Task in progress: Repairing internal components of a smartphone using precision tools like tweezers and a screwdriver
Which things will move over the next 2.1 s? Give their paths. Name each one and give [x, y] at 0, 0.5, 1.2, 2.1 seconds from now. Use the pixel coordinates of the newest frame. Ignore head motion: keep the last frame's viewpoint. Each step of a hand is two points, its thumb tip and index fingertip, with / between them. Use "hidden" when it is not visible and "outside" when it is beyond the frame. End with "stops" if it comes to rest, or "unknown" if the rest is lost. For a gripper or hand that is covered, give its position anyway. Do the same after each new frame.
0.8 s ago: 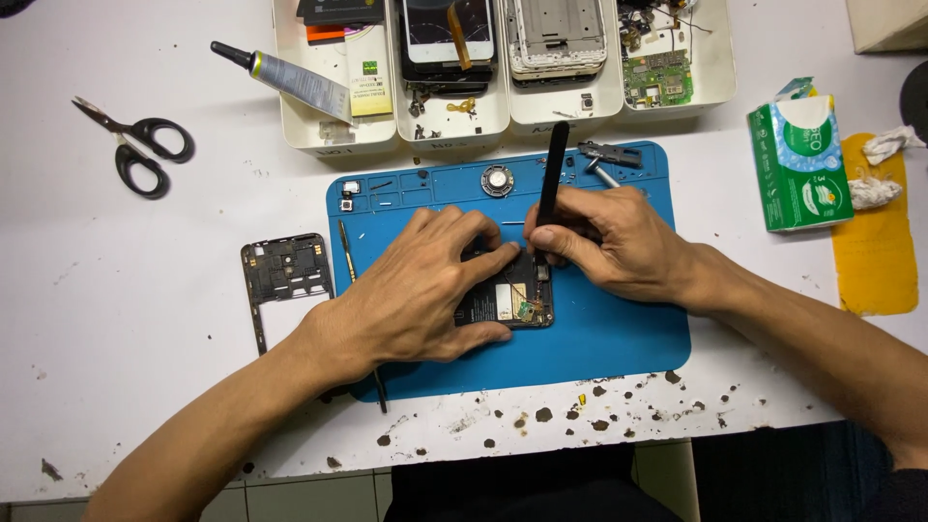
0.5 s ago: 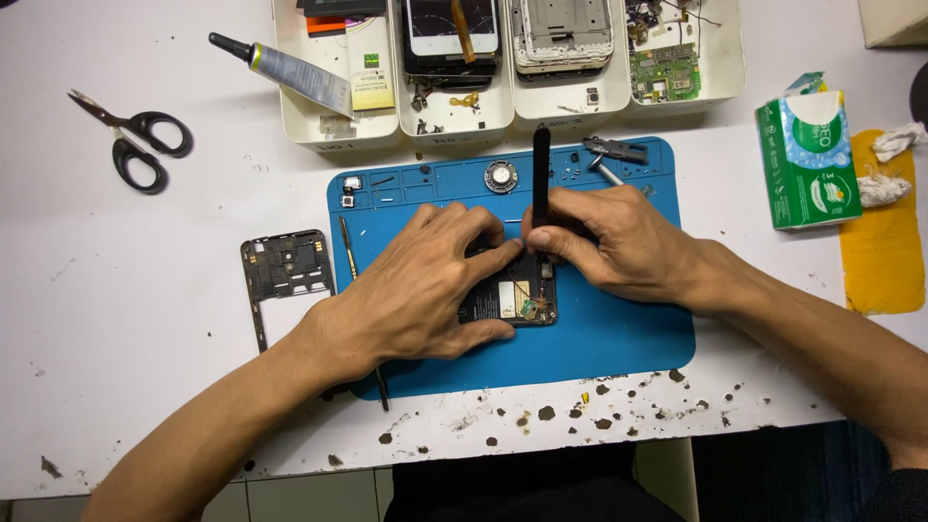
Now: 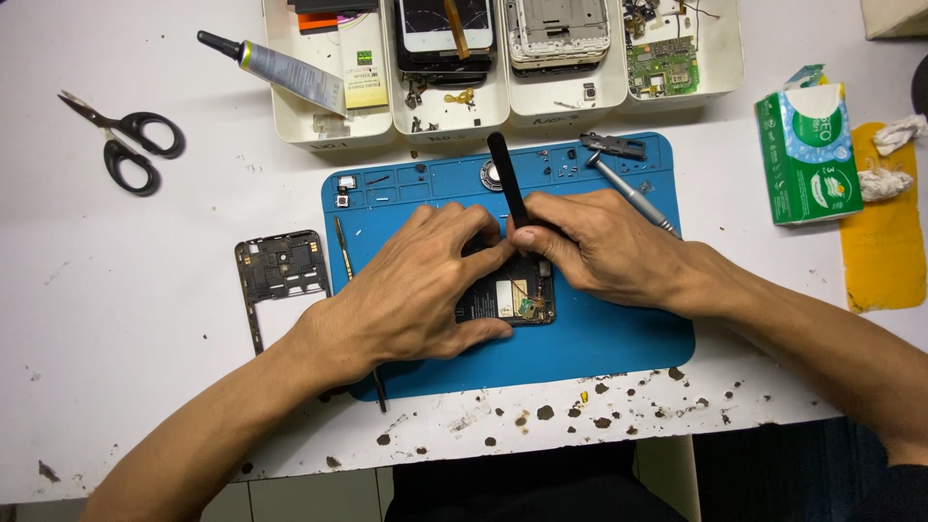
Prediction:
black tweezers: [513, 197] [598, 171] [661, 258] [629, 260]
left hand: [511, 339]/[514, 251] [510, 337]/[519, 245] [511, 330]/[544, 261] [512, 328]/[537, 262]
right hand: [519, 239]/[545, 249] [563, 223]/[549, 212] [603, 275]/[597, 262] [581, 282]/[562, 270]

